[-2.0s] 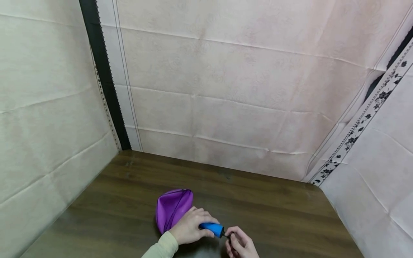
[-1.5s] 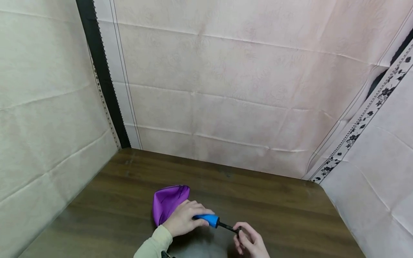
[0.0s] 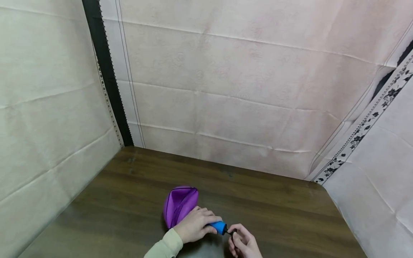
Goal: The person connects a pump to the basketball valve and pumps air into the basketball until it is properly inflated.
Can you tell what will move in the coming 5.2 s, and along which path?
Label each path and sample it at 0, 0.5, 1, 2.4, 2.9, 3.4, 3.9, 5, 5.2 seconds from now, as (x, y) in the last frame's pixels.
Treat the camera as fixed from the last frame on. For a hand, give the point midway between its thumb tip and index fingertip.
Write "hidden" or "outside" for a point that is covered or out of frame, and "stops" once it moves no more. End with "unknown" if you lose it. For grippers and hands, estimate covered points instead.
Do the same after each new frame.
blue and black hand pump: (219, 227) (207, 212) (219, 228) (219, 227) (210, 214) (215, 222) (219, 230) (213, 218) (218, 225)
purple deflated basketball: (179, 206) (166, 199) (177, 206) (177, 205) (169, 199) (175, 203) (179, 206) (172, 202) (177, 205)
left hand: (219, 227) (207, 213) (217, 226) (217, 226) (209, 213) (214, 221) (218, 230) (213, 218) (217, 225)
right hand: (230, 233) (246, 229) (231, 231) (228, 230) (249, 226) (235, 228) (227, 233) (240, 226) (230, 228)

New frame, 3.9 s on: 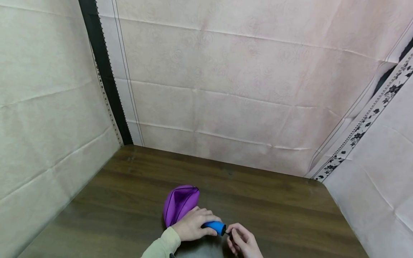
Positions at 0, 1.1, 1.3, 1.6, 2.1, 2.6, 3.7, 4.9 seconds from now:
blue and black hand pump: (219, 228) (213, 217) (218, 223) (214, 224) (213, 225) (204, 211) (216, 228) (213, 220)
purple deflated basketball: (179, 204) (171, 201) (177, 203) (173, 201) (173, 200) (165, 196) (177, 201) (172, 199)
left hand: (218, 228) (212, 217) (216, 224) (213, 225) (211, 226) (204, 213) (214, 229) (212, 221)
right hand: (227, 231) (240, 224) (230, 226) (222, 230) (219, 235) (241, 233) (223, 238) (229, 233)

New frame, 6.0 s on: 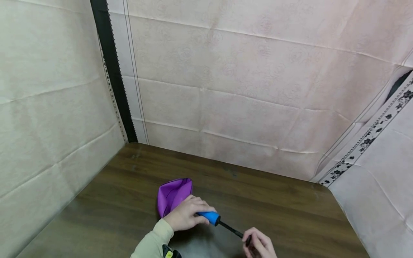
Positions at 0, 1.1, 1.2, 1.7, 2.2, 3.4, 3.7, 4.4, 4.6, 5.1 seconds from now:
blue and black hand pump: (213, 217) (199, 203) (200, 204) (214, 213) (211, 210) (211, 209) (218, 219) (217, 218) (217, 219) (209, 208)
purple deflated basketball: (173, 196) (162, 195) (162, 195) (173, 200) (168, 199) (168, 198) (177, 203) (174, 200) (174, 200) (168, 197)
left hand: (212, 218) (199, 204) (199, 204) (213, 213) (210, 209) (210, 209) (216, 219) (215, 218) (215, 217) (208, 209)
right hand: (246, 237) (237, 214) (240, 213) (224, 215) (238, 215) (239, 216) (231, 223) (227, 225) (226, 225) (245, 224)

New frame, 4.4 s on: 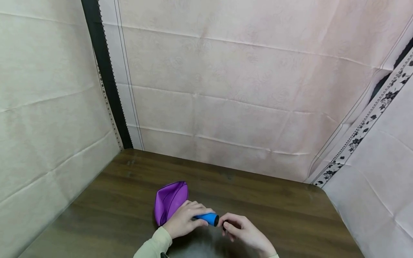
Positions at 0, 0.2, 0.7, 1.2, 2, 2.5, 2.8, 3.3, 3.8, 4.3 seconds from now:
blue and black hand pump: (212, 219) (211, 219) (204, 209) (211, 219) (204, 211) (208, 217) (208, 214) (205, 212) (210, 215) (206, 210)
left hand: (210, 218) (209, 218) (203, 210) (210, 219) (203, 211) (207, 216) (206, 213) (205, 212) (208, 214) (205, 210)
right hand: (221, 225) (220, 225) (238, 223) (222, 225) (240, 223) (217, 223) (224, 219) (230, 219) (220, 217) (231, 220)

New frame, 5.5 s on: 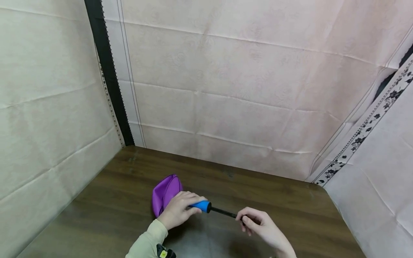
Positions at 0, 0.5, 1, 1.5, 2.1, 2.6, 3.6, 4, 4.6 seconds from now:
blue and black hand pump: (204, 206) (211, 219) (210, 217) (210, 218) (204, 209) (211, 217) (205, 209) (204, 208) (211, 218)
purple deflated basketball: (166, 194) (174, 198) (172, 196) (172, 196) (166, 195) (173, 198) (166, 194) (166, 195) (171, 197)
left hand: (203, 206) (210, 220) (209, 217) (208, 218) (203, 208) (211, 218) (203, 210) (204, 209) (210, 218)
right hand: (239, 220) (220, 229) (216, 225) (218, 227) (242, 223) (224, 224) (240, 226) (239, 223) (219, 226)

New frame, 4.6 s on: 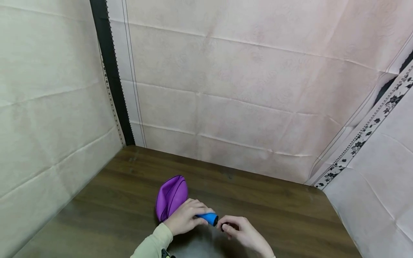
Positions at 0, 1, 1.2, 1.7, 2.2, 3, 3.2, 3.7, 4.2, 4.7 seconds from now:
blue and black hand pump: (211, 219) (204, 209) (204, 208) (214, 217) (214, 215) (212, 213) (215, 218) (213, 218) (204, 206) (204, 207)
left hand: (210, 219) (202, 209) (202, 208) (213, 218) (212, 214) (211, 213) (214, 218) (212, 217) (203, 206) (203, 207)
right hand: (218, 227) (242, 232) (241, 229) (222, 221) (226, 217) (236, 219) (226, 222) (224, 225) (243, 224) (243, 225)

